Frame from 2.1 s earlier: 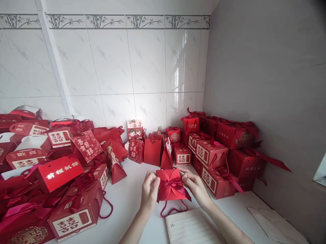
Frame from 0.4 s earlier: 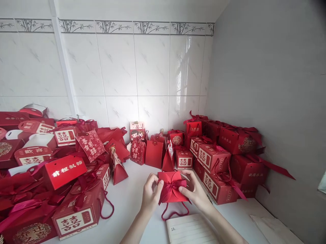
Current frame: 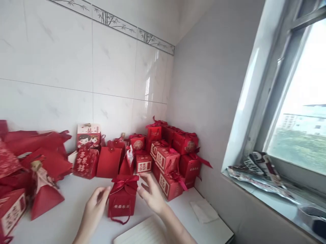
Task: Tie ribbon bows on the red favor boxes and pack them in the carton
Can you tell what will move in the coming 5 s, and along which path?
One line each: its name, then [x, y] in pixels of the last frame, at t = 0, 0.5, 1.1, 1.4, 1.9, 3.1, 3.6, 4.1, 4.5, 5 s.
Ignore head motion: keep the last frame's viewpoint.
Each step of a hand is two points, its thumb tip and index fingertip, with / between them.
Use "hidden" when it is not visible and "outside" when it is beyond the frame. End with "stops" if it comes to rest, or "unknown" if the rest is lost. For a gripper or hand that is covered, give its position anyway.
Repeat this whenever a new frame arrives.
small red petal-top favor box with ribbon bow: [123, 197] [125, 184] [131, 191] [130, 191] [128, 193] [126, 195] [127, 196] [126, 194] [129, 190] [129, 192]
left hand: [114, 187]/[109, 191] [121, 193]/[117, 181] [121, 195]/[117, 202] [112, 191]/[109, 199] [117, 190]/[116, 194] [107, 188]/[111, 196] [115, 194]/[117, 194] [122, 203]/[130, 201] [123, 206]/[131, 207] [123, 209]/[132, 211]
right hand: [136, 192]/[139, 176] [131, 201]/[138, 167] [136, 206]/[140, 172] [139, 205]/[140, 174] [138, 208]/[137, 175] [138, 209]/[136, 176] [136, 209]/[135, 177] [129, 208]/[139, 175] [129, 207]/[147, 175] [130, 207]/[147, 177]

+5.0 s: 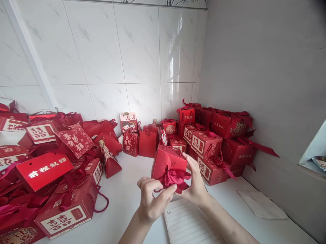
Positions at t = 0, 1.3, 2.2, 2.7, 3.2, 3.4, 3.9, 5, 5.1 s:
small red petal-top favor box with ribbon bow: [170, 169] [169, 169] [168, 168] [164, 175] [166, 173] [165, 174] [170, 165] [167, 174] [166, 174]
left hand: [166, 182]/[175, 185] [166, 183]/[175, 185] [139, 171]/[141, 165] [151, 162]/[152, 154] [156, 166]/[152, 155] [155, 165]/[152, 156] [151, 168]/[153, 165] [165, 186]/[175, 190] [166, 187]/[175, 191]
right hand: [172, 182]/[187, 157] [172, 183]/[187, 157] [174, 179]/[183, 155] [173, 186]/[174, 157] [174, 186]/[175, 156] [176, 186]/[175, 157] [178, 178]/[180, 152] [170, 189]/[184, 160] [169, 191]/[185, 161]

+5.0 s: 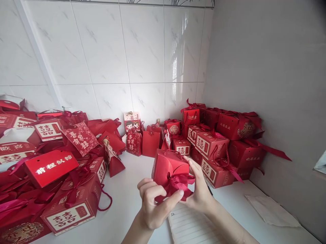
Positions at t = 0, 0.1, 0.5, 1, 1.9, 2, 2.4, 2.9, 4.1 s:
small red petal-top favor box with ribbon bow: [171, 174] [171, 174] [182, 159] [180, 164] [171, 170] [172, 171] [173, 174] [173, 176] outside
left hand: [170, 187]/[180, 191] [170, 188]/[180, 193] [145, 165]/[146, 158] [152, 167]/[154, 156] [161, 171]/[162, 170] [163, 177]/[167, 176] [172, 188]/[180, 192] [171, 191]/[181, 196] [73, 214]/outside
right hand: [174, 190]/[190, 161] [174, 192]/[190, 162] [193, 156]/[180, 158] [189, 163]/[182, 155] [177, 182]/[181, 161] [176, 184]/[182, 161] [176, 188]/[186, 166] [176, 191]/[187, 169] [135, 210]/outside

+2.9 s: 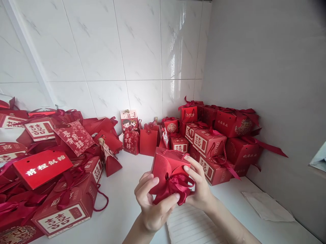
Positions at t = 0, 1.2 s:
small red petal-top favor box with ribbon bow: [170, 175] outside
left hand: [168, 191]/[178, 196] [51, 224]/outside
right hand: [173, 190]/[184, 168] [127, 213]/outside

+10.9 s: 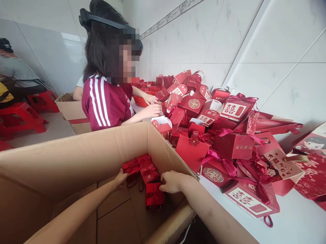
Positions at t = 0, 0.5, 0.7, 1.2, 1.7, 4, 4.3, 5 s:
right hand: [161, 190]/[161, 184] [169, 171]/[163, 174] [243, 223]/[229, 224] unknown

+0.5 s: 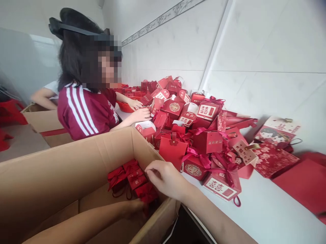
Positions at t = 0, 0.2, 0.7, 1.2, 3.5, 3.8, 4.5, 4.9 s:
right hand: [151, 173]/[145, 177] [208, 206]/[199, 210] unknown

